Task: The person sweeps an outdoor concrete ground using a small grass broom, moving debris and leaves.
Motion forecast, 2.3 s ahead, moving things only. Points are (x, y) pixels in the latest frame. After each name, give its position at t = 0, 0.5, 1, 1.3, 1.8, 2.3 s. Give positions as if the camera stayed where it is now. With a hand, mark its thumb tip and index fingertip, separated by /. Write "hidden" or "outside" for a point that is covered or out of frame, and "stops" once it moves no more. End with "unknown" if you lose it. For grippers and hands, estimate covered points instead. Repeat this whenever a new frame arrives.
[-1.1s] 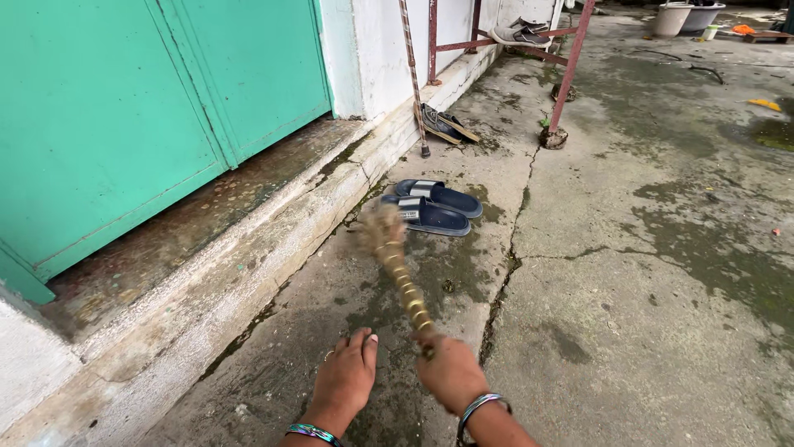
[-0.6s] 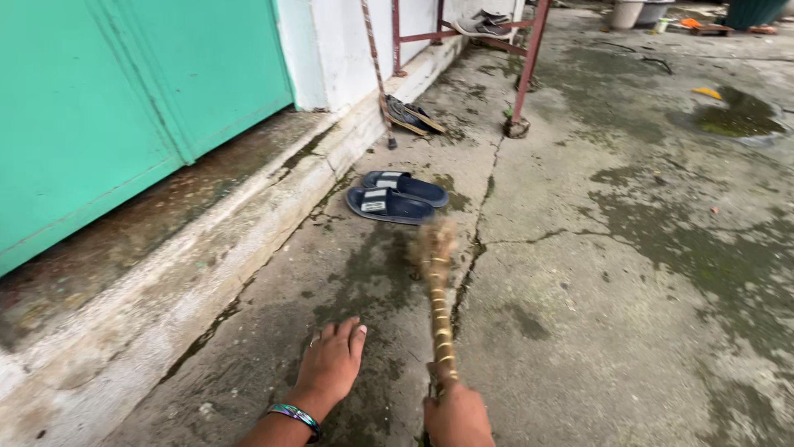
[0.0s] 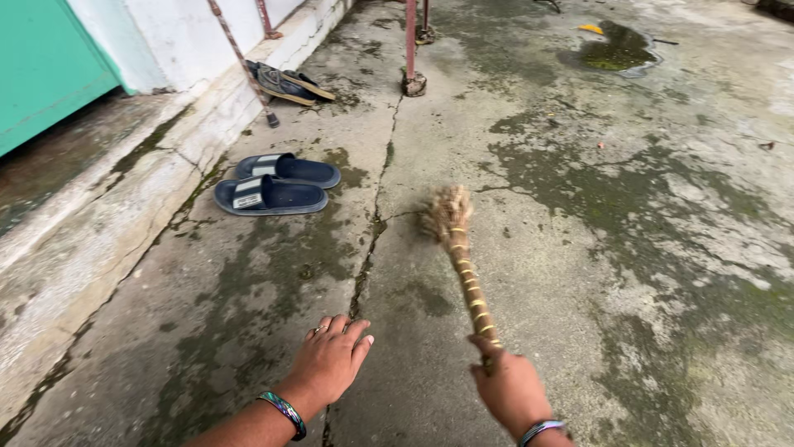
small grass broom: (466, 276) (565, 291) (465, 350) (605, 315) (604, 344) (563, 353)
left hand: (367, 343)/(362, 327) (423, 318)/(417, 303) (444, 339)/(441, 321) (475, 348)/(476, 323) (460, 399)/(471, 357) (492, 353)/(502, 324)
right hand: (476, 373)/(471, 343) (592, 390)/(585, 363) (587, 445)/(577, 422) (665, 438)/(665, 374) outside/(730, 404) (700, 434)/(639, 394)

